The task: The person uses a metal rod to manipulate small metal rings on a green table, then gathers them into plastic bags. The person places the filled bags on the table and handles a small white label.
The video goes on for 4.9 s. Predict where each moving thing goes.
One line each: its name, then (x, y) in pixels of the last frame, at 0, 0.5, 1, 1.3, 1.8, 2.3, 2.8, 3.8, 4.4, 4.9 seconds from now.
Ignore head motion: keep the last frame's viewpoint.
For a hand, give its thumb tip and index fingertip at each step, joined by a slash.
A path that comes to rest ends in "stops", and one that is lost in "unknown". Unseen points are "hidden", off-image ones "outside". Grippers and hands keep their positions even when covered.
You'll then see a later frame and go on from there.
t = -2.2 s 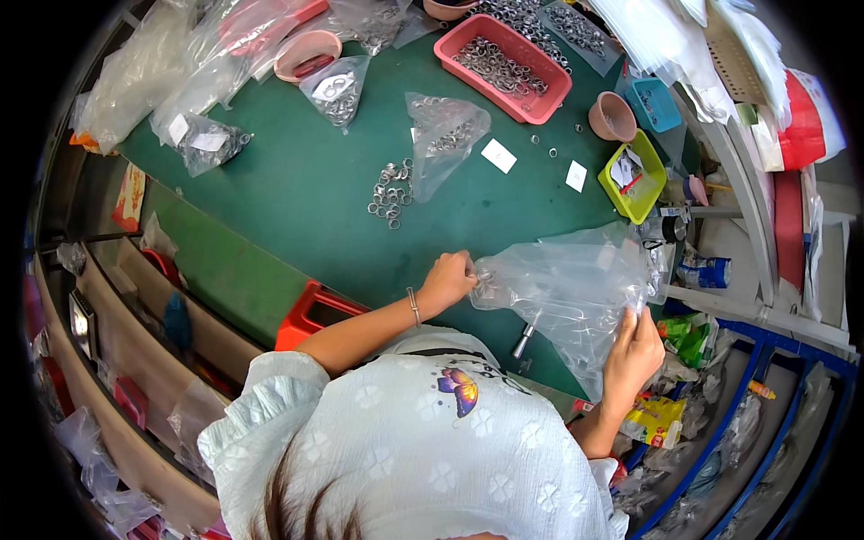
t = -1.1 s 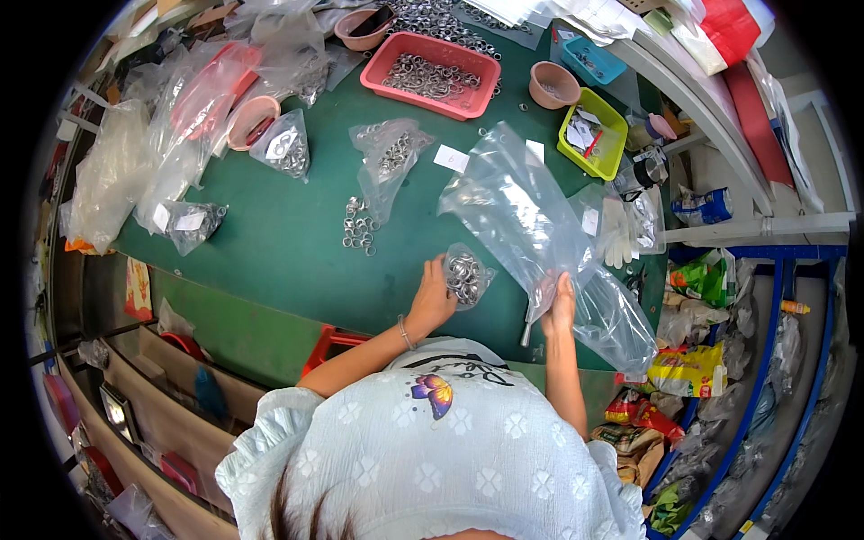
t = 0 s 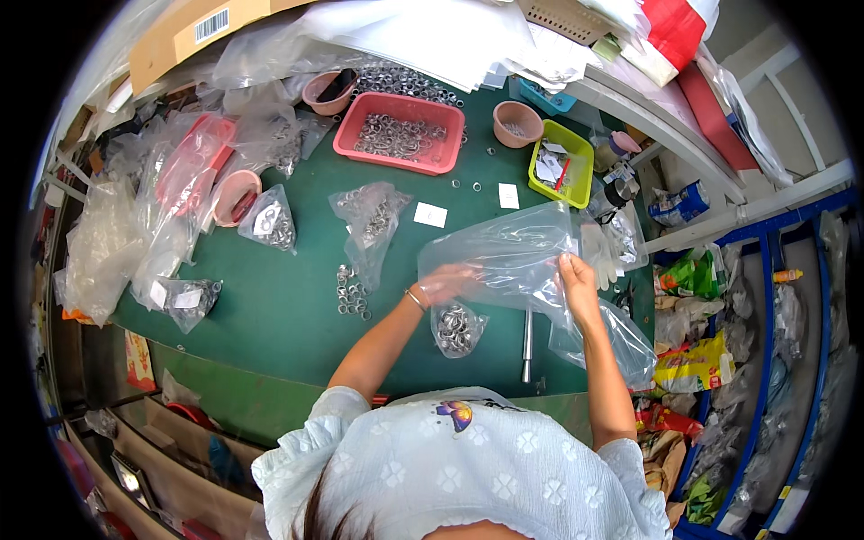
large clear plastic bag: (506, 256) (525, 250) (498, 251) stops
small zip bag of rings: (458, 328) (458, 328) (458, 328) (459, 325) (455, 332) (449, 330) (445, 330) (448, 324) (444, 323) (440, 319)
small white label: (508, 196) (508, 196) (508, 196) (508, 196) (500, 197) (496, 198) (447, 331) (453, 329) (445, 323) (448, 319)
left hand: (468, 275)/(480, 268) (442, 270)/(446, 272) (441, 323)/(435, 303) (432, 335)/(435, 319) (425, 345)/(433, 329) (424, 341)/(428, 322) (424, 335)/(417, 313) (426, 323)/(421, 309) (422, 322)/(427, 304) (434, 322)/(443, 314)
right hand: (561, 257)/(549, 270) (591, 256)/(573, 263) (511, 318)/(540, 312) (496, 274)/(520, 249) (495, 203)/(519, 202) (486, 211)/(500, 198) (461, 335)/(459, 330) (477, 330)/(481, 328) (472, 320)/(476, 328) (466, 315)/(470, 321)

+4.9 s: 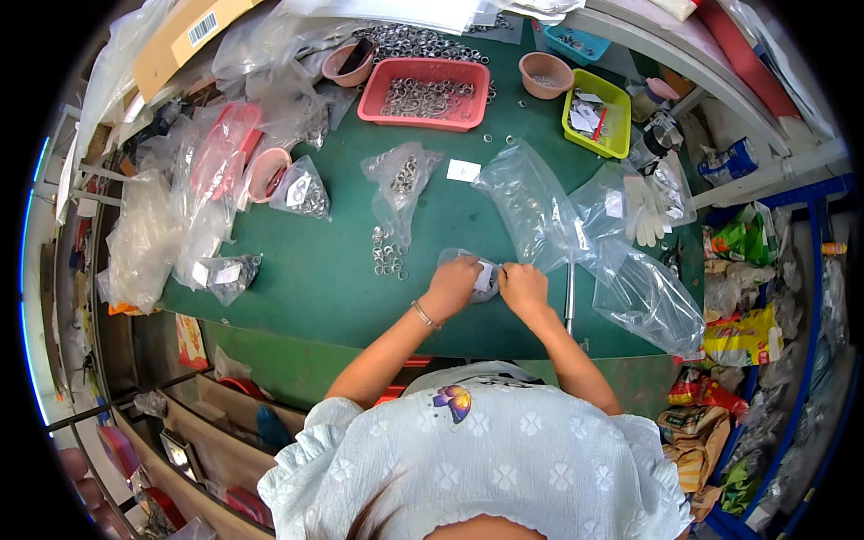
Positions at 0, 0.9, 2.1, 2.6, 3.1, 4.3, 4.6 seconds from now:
large clear plastic bag: (529, 205) (529, 205) (529, 205) (529, 205) (529, 205) (557, 191) (533, 197)
small zip bag of rings: (475, 275) (490, 248) (576, 159) stops
small white label: (483, 275) (494, 251) (578, 155) stops
left hand: (469, 279)/(478, 269) (470, 219)/(475, 206) (573, 142)/(557, 125) (433, 250)/(422, 236) (398, 243)/(382, 224) (418, 286)/(407, 266) (483, 286)/(453, 240)
right hand: (501, 270)/(507, 277) (524, 254)/(527, 274) (592, 167)/(599, 173) (501, 224)/(506, 208) (430, 244)/(427, 226) (572, 212)/(569, 212) (535, 220)/(534, 220)

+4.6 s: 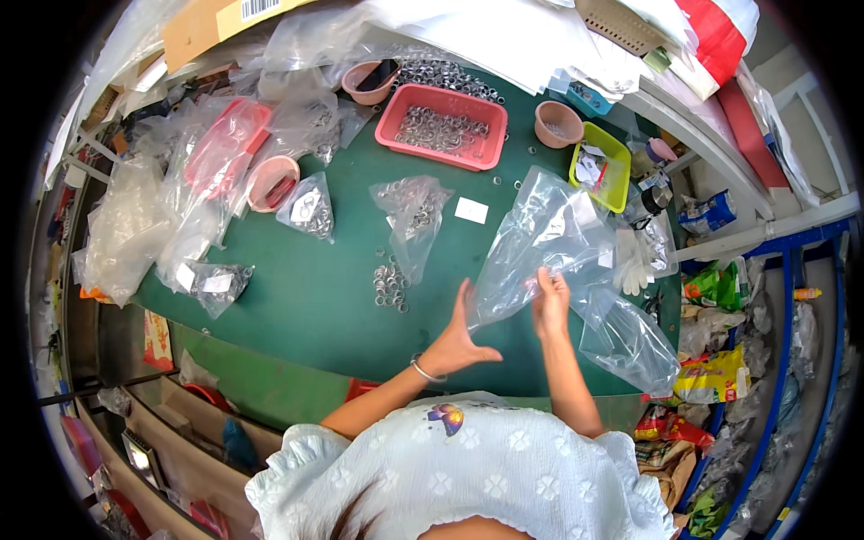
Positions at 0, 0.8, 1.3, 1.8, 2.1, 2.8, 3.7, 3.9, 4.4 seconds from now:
large clear plastic bag: (537, 246) (210, 175) (212, 147) (214, 166) stops
small clear zip bag: hidden hidden hidden hidden hidden hidden (538, 178) (522, 310) (447, 410)
left hand: (492, 329)/(464, 282) (195, 229)/(189, 217) (186, 167)/(168, 178) (263, 218)/(245, 205) (341, 261)/(337, 245) (349, 331)/(349, 320) (413, 345)/(390, 323) (459, 366)/(422, 334) (424, 391)/(425, 387)
right hand: (540, 269)/(539, 268) (519, 319)/(518, 313) (523, 334)/(522, 331) (597, 223)/(598, 215) outside outside (559, 230)/(566, 232) (492, 324)/(505, 324) (454, 374)/(456, 368)

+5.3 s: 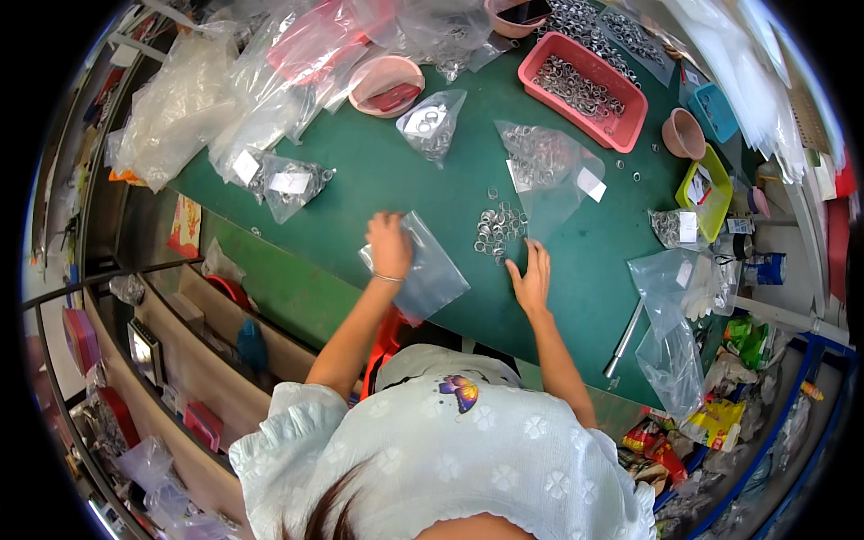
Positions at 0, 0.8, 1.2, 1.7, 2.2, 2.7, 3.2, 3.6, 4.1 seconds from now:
metal ring-sizing rod: (624, 337) (627, 328) (581, 322) (590, 358) (598, 397) (599, 405) (615, 399) (625, 394) (607, 322)
small metal ring: hidden (479, 194) (515, 248) (583, 347) (593, 387) (596, 399) (601, 375) (599, 362) (480, 239)
left hand: (402, 231)/(400, 213) (483, 196)/(475, 192) (511, 257)/(516, 237) (574, 361)/(587, 334) (584, 405)/(599, 377) (587, 414)/(607, 389) (597, 399)/(605, 356) (598, 383)/(608, 346) (473, 236)/(479, 231)
right hand: (515, 267)/(533, 246) (614, 341)/(622, 346) (584, 354)/(589, 345) (596, 387)/(611, 372) (601, 421)/(619, 405) (601, 425)/(616, 410) (614, 427)/(641, 410) (618, 419)/(646, 403) (604, 348)/(610, 344)

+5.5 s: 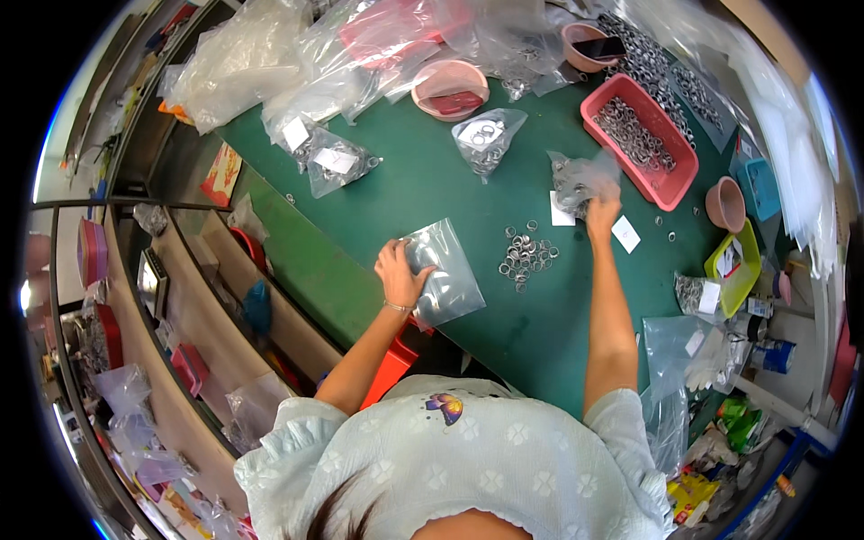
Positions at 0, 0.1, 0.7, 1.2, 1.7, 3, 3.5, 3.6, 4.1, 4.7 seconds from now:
small clear zip bag: (441, 273) (436, 274) (444, 261) (424, 263) (435, 262) (524, 338) (531, 345) (542, 343) (582, 317) (587, 306)
large clear bag of rings: (585, 182) (587, 183) (626, 293) (560, 360) (566, 362) (520, 384) (538, 374) (542, 373) (583, 394) (580, 374)
left hand: (428, 267)/(398, 238) (419, 267)/(390, 241) (405, 249)/(397, 234) (382, 263)/(378, 262) (409, 269)/(379, 246) (503, 351)/(519, 350) (501, 337)/(494, 309) (504, 330)/(501, 310) (556, 316)/(560, 313) (563, 340)/(567, 340)
right hand: (592, 187)/(598, 179) (609, 185)/(605, 181) (665, 291)/(656, 279) (568, 360)/(572, 353) (533, 379)/(562, 341) (513, 348)/(514, 331) (531, 350)/(530, 343) (537, 347)/(536, 339) (572, 360)/(582, 344) (576, 319)/(586, 301)

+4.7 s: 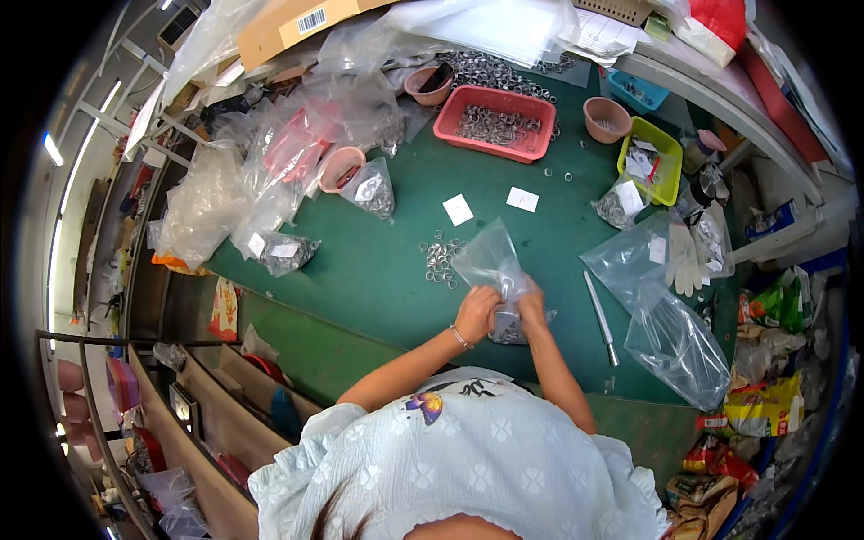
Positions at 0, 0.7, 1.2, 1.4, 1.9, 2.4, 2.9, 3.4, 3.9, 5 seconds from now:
small clear zip bag: (489, 261) (501, 284) (522, 264) (514, 273) (493, 305) (490, 292) (497, 277) (501, 270) (504, 276) (497, 282)
large clear bag of rings: (516, 319) (514, 324) (512, 325) (508, 334) (486, 352) (496, 357) (516, 309) (528, 308) (541, 276) (531, 267)
left hand: (498, 304)/(500, 301) (492, 329)/(496, 325) (504, 313)/(506, 305) (475, 289)/(477, 279) (449, 318)/(493, 332) (480, 351)/(485, 325) (523, 335)/(531, 321) (499, 298)/(490, 296) (498, 289)/(492, 292) (480, 289)/(479, 292)
right hand: (515, 288)/(517, 269) (509, 326)/(519, 305) (534, 297)/(524, 296) (532, 309)/(521, 307) (511, 330)/(495, 332) (500, 340)/(518, 329) (537, 308)/(514, 312) (536, 300)/(528, 301) (540, 262)/(533, 275) (573, 227)/(588, 255)

